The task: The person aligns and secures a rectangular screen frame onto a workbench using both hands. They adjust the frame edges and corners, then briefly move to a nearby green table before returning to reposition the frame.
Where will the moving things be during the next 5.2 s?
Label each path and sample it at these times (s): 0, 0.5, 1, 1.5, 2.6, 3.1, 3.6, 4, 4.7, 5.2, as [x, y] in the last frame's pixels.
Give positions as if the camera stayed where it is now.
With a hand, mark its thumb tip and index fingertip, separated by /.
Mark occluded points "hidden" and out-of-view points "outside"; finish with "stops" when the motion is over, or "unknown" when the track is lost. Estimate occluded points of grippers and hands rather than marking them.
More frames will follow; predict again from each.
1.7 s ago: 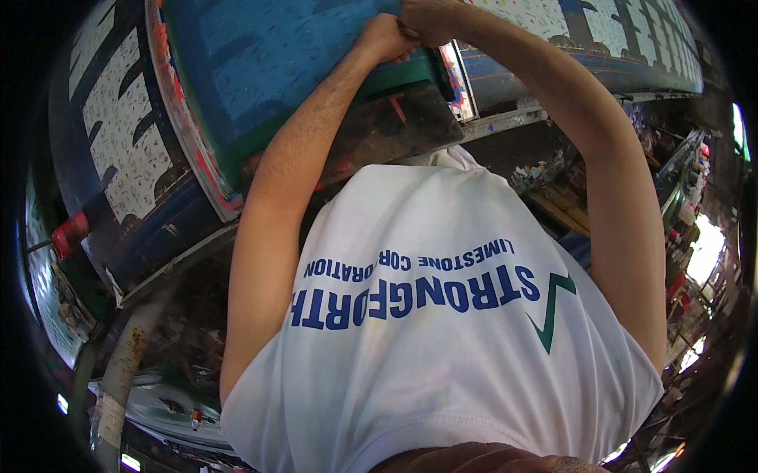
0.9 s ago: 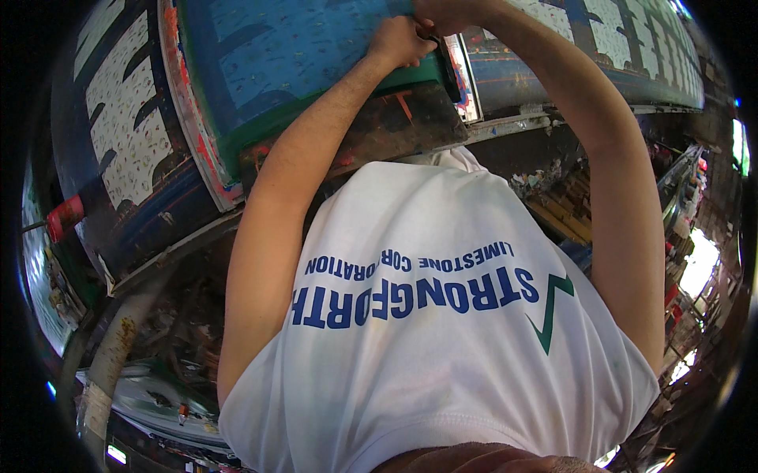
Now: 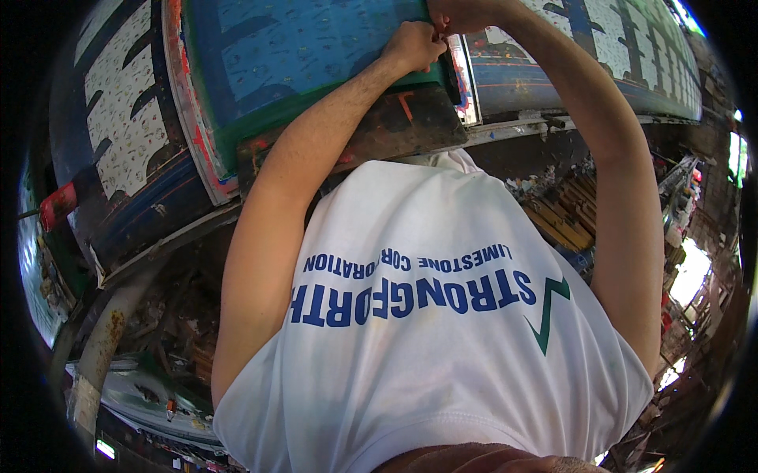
left hand: [445, 43]/[432, 53] [444, 45]/[432, 46] [443, 45]/[431, 52] [435, 42]/[426, 42] [440, 40]/[432, 39] [439, 40]/[427, 35] [432, 31]/[426, 37] [433, 31]/[429, 42] [429, 37]/[424, 37] [418, 38]/[410, 36]
right hand: [447, 29]/[448, 24] [446, 42]/[450, 32] [440, 42]/[441, 35] [437, 36]/[442, 29] [512, 120]/[506, 111] [444, 39]/[447, 34] [435, 37]/[438, 31] [474, 20]/[479, 21] [499, 91]/[486, 99] [512, 91]/[499, 93]

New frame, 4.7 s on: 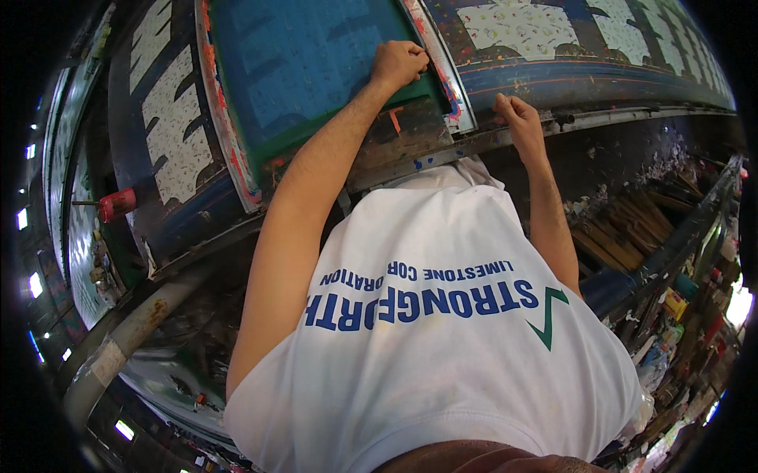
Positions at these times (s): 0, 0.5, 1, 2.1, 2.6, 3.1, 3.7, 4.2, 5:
left hand: [425, 56]/[423, 58] [416, 59]/[411, 59] [418, 59]/[411, 57] [424, 66]/[420, 70] [420, 61]/[415, 68] [421, 55]/[421, 54] [419, 55]/[419, 55] [417, 61]/[414, 60] [511, 109]/[513, 116]
right hand: [499, 96]/[492, 108] [511, 94]/[504, 99] [421, 54]/[423, 41] [423, 61]/[421, 52] [414, 56]/[419, 51] [451, 32]/[448, 24] [535, 165]/[536, 164] [511, 150]/[511, 145] [494, 78]/[493, 71]

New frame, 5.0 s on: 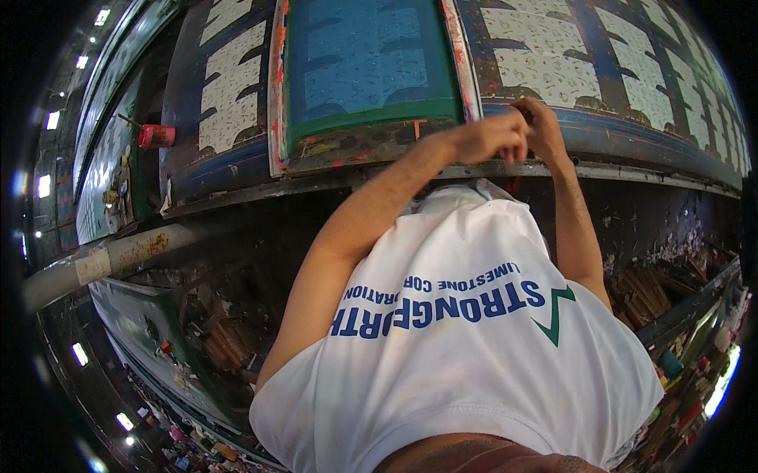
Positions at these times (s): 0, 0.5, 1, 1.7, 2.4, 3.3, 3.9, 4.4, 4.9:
rectangular screen printing frame with blue mesh: [370, 57] [370, 57] [370, 57] [370, 57] [370, 57] [370, 57] [366, 69] [363, 67] [347, 63]
left hand: [517, 137]/[519, 145] [553, 230]/[538, 230] [531, 242]/[529, 239] [475, 238]/[472, 228] [330, 227]/[341, 229] [271, 172]/[267, 164] [289, 160]/[277, 159] [292, 163]/[280, 155] [281, 173]/[282, 167]
right hand: [513, 114]/[514, 108] [536, 126]/[538, 125] [530, 130]/[535, 129] [517, 143]/[521, 141] [492, 145]/[495, 140] [481, 81]/[497, 75] [474, 90]/[492, 77] [478, 89]/[498, 78] [469, 55]/[484, 37]

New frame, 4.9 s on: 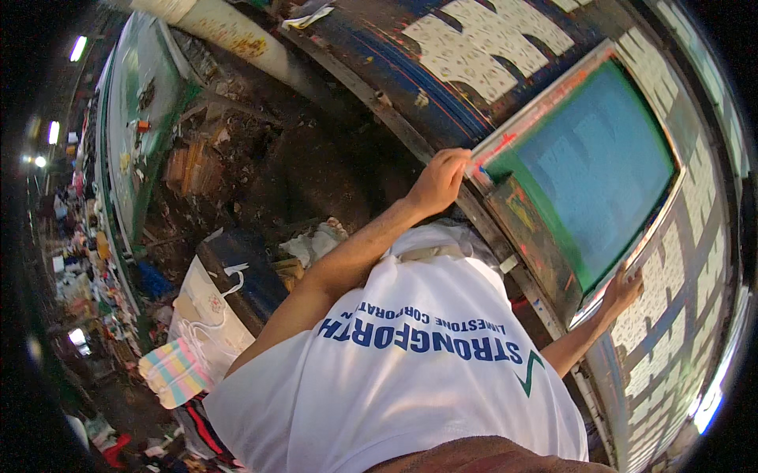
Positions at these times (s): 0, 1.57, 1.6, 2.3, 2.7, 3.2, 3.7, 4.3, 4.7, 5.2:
left hand: [464, 167]/[466, 162] [287, 162]/[294, 167] [284, 157]/[292, 160] [277, 123]/[287, 127] [247, 118]/[253, 120] [233, 134]/[239, 133] [224, 133]/[232, 134] [232, 125]/[239, 126] [231, 117]/[237, 118] [223, 131]/[226, 134]
right hand: [624, 263]/[639, 266] [335, 82]/[328, 76] [331, 78]/[324, 73] [307, 74]/[304, 70] [276, 72]/[269, 64] [258, 58]/[262, 46] [249, 56]/[245, 48] [264, 61]/[260, 54] [257, 81]/[257, 75] [234, 90]/[232, 87]

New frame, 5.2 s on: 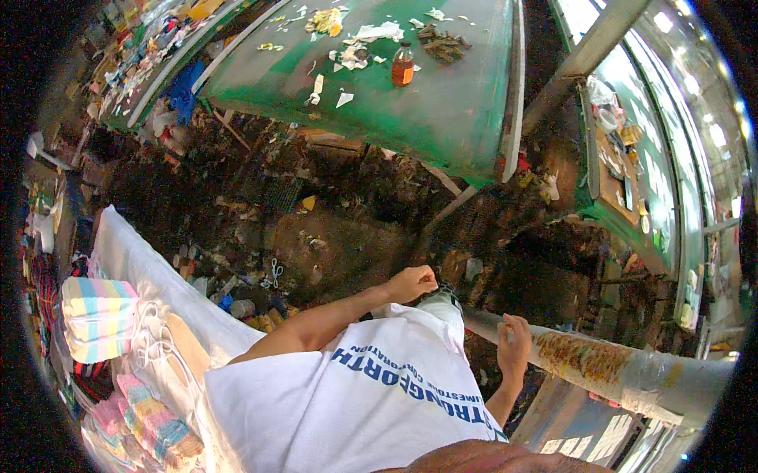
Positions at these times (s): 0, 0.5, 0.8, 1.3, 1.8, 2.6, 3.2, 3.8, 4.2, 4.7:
left hand: [436, 286]/[431, 284] [418, 266]/[418, 265] [418, 234]/[418, 236] [397, 173]/[394, 176] [376, 152]/[370, 152] [374, 120]/[370, 119] [351, 159]/[353, 156] [349, 131]/[347, 120] [363, 120]/[365, 106] [365, 129]/[376, 107]
right hand: [502, 326]/[506, 317] [476, 256]/[477, 247] [459, 213]/[458, 206] [433, 159]/[429, 151] [389, 113]/[388, 98] [374, 148]/[380, 139] [375, 139]/[393, 117] [395, 245]/[412, 225] [380, 263]/[389, 260] [379, 262]/[385, 262]

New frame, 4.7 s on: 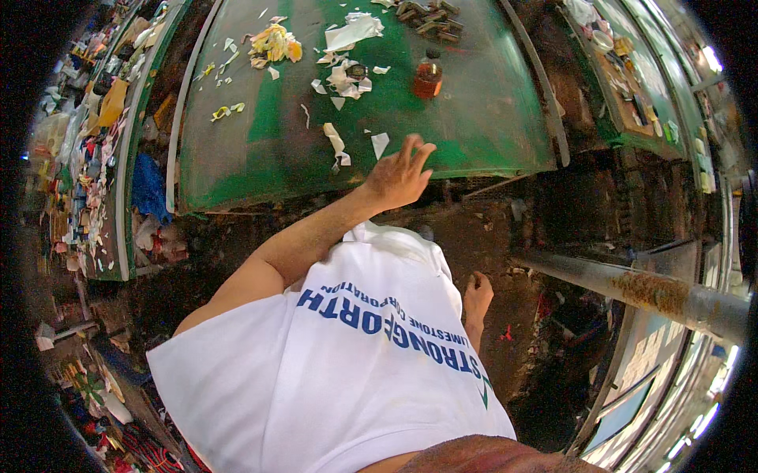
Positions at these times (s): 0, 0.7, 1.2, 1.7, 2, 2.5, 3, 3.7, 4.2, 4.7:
left hand: [428, 177]/[432, 150] [330, 184]/[330, 159] [326, 190]/[329, 172] [327, 187]/[324, 178] [319, 198]/[316, 191] [311, 167]/[308, 152] [325, 166]/[318, 154] [297, 170]/[292, 162] [320, 178]/[315, 172] [312, 160]/[303, 152]
right hand: [471, 275]/[475, 271] [343, 149]/[354, 133] [370, 217]/[373, 205] [324, 181]/[329, 159] [304, 183]/[305, 169] [358, 221]/[366, 214] [410, 272]/[422, 265] [454, 273]/[462, 262] [467, 274]/[471, 264] [449, 267]/[452, 256]

